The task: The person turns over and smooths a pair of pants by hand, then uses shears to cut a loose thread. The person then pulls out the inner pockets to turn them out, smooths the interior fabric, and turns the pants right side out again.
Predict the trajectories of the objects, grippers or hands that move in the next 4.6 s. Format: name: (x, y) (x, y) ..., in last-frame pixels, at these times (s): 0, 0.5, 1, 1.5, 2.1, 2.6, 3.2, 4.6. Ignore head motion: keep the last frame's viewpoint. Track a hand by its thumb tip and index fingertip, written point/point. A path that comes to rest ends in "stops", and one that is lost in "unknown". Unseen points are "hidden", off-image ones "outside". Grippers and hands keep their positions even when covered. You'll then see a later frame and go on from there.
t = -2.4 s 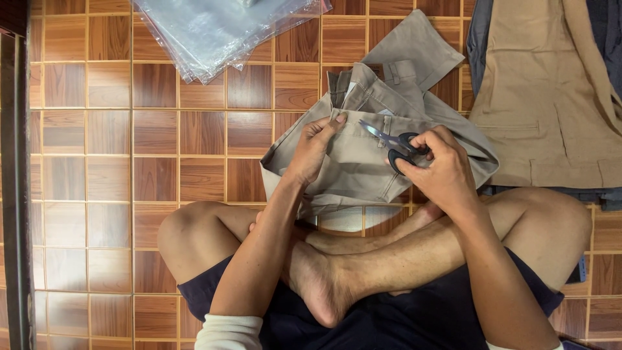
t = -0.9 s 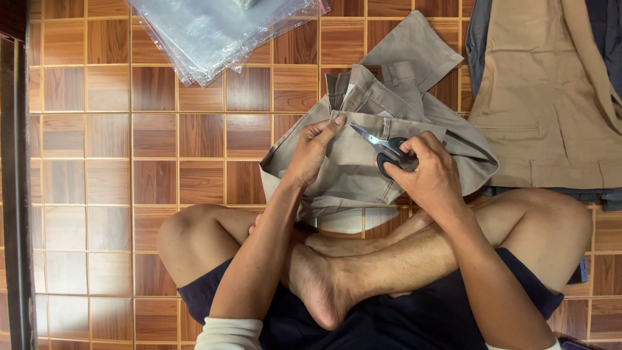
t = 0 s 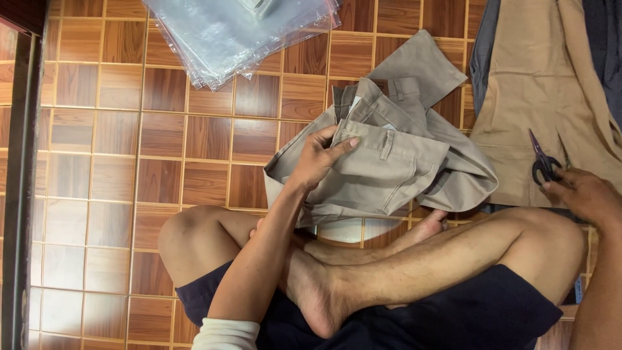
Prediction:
light khaki pants: (389, 151) (387, 143) (384, 133) (388, 129) (386, 129) (387, 129) (383, 129) (369, 132)
left hand: (358, 142)/(360, 136) (345, 126)/(346, 137) (367, 127)/(353, 111) (381, 137)/(384, 133) (383, 138)/(383, 127) (378, 141)/(382, 141) (390, 147)/(356, 98) (329, 179)/(333, 165)
right hand: (545, 183)/(561, 169) (397, 135)/(394, 132) (404, 125)/(396, 124) (396, 124)/(386, 134) (393, 131)/(391, 145) (390, 134)/(385, 129) (412, 118)/(409, 107) (398, 171)/(412, 135)

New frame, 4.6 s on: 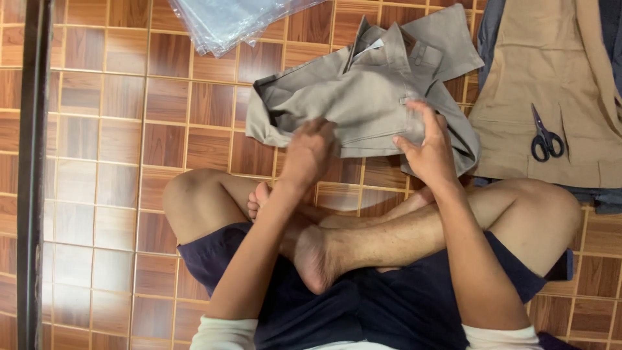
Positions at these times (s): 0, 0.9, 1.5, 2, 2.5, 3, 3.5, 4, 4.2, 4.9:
left hand: (329, 145)/(333, 131) (343, 147)/(344, 136) (348, 139)/(343, 142) (341, 150)/(337, 138) (349, 155)/(347, 135) (348, 149)/(352, 137) (352, 132)/(352, 133) (340, 156)/(343, 144) (332, 167)/(337, 151) (325, 155)/(332, 155)
right hand: (397, 137)/(412, 100) (384, 134)/(391, 135) (381, 152)/(386, 122) (388, 141)/(391, 130) (391, 141)/(392, 119) (384, 141)/(384, 119) (385, 132)/(387, 133) (394, 139)/(396, 119) (400, 148)/(409, 111) (522, 285)/(538, 281)

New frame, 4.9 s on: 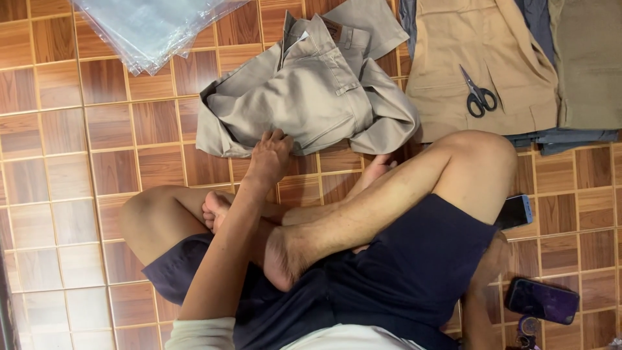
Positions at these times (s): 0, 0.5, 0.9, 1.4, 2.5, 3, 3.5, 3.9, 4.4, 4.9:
light khaki pants: (309, 92) (310, 89) (311, 91) (307, 91) (309, 96) (306, 99) (309, 97) (308, 97) (301, 94) (299, 104)
left hand: (280, 150)/(286, 149) (279, 153)/(287, 148) (292, 158)/(295, 148) (271, 120)/(235, 86) (269, 171)/(266, 147) (279, 125)/(265, 95) (262, 99)/(266, 101) (230, 94)/(238, 104) (301, 153)/(302, 146) (269, 158)/(246, 130)
right hand: (484, 235)/(497, 228) (492, 236)/(496, 233) (351, 150)/(366, 117) (325, 121)/(344, 86) (358, 96)/(362, 83) (344, 96)/(352, 84) (351, 90)/(358, 81) (353, 93)/(360, 79) (325, 132)/(319, 123) (332, 74)/(320, 63)

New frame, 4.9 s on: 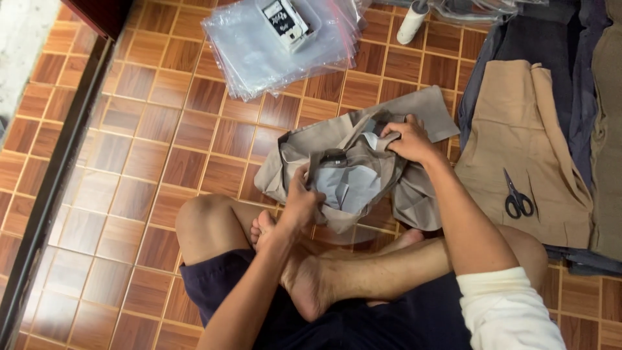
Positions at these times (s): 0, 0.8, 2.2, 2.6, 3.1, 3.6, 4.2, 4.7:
light khaki pants: (360, 160) (367, 137) (356, 150) (361, 147) (354, 119) (392, 124) (422, 118) (397, 129)
left hand: (325, 197)/(311, 168) (295, 140)/(262, 112) (285, 165)/(269, 155) (290, 120)/(285, 115) (285, 85)/(276, 90) (298, 85)/(307, 90) (362, 133)/(351, 115) (358, 110)/(340, 125)
right hand: (392, 144)/(384, 134) (344, 257)/(348, 255) (400, 186)/(402, 179) (428, 165)/(431, 159) (398, 84)/(406, 57) (513, 121)/(516, 104) (390, 138)/(390, 116) (398, 112)/(397, 106)

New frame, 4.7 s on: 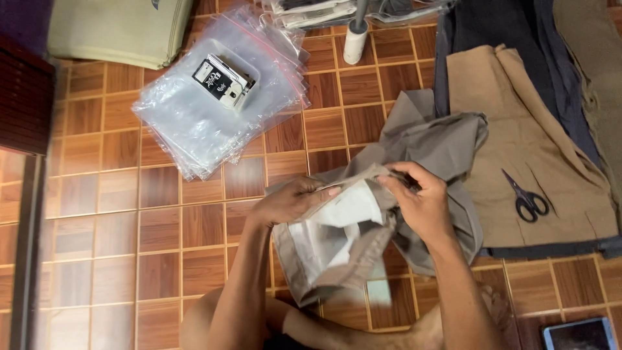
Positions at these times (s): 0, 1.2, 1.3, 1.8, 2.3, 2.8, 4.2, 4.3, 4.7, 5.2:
light khaki pants: (389, 199) (359, 183) (363, 182) (407, 192) (396, 192) (390, 186) (437, 215) (450, 213) (382, 172) (387, 174)
left hand: (337, 188)/(321, 209) (299, 143)/(318, 152) (296, 141)/(314, 145) (340, 219)/(349, 210) (312, 193)/(312, 189) (311, 197)/(308, 186) (404, 334)/(413, 331) (359, 242)/(361, 216) (283, 172)/(262, 169) (337, 200)/(319, 160)
right hand: (383, 176)/(381, 169) (330, 234)/(311, 211) (360, 228)/(337, 220) (441, 162)/(437, 166) (442, 187)/(430, 186) (359, 188)/(364, 182) unknown

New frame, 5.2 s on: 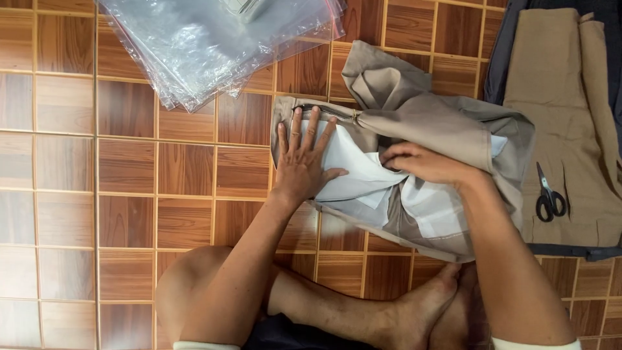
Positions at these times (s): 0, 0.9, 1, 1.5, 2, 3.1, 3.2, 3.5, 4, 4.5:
light khaki pants: (413, 151) (411, 143) (409, 142) (410, 135) (413, 128) (402, 121) (402, 122) (400, 119) (411, 129) (415, 135)
left hand: (349, 172)/(335, 119) (354, 164)/(329, 126) (357, 163)/(336, 122) (354, 169)/(338, 117) (351, 160)/(345, 138) (299, 176)/(298, 104) (298, 176)/(294, 104) (306, 147)/(324, 106) (333, 172)/(330, 116) (358, 155)/(362, 134)
right hand: (391, 160)/(382, 159) (380, 160)/(383, 153) (378, 168)/(375, 164) (372, 153)/(378, 123) (350, 137)/(347, 99) (327, 132)/(323, 102) (326, 129)/(322, 100) (332, 119)/(324, 88) (366, 132)/(372, 117) (373, 195)/(383, 172)

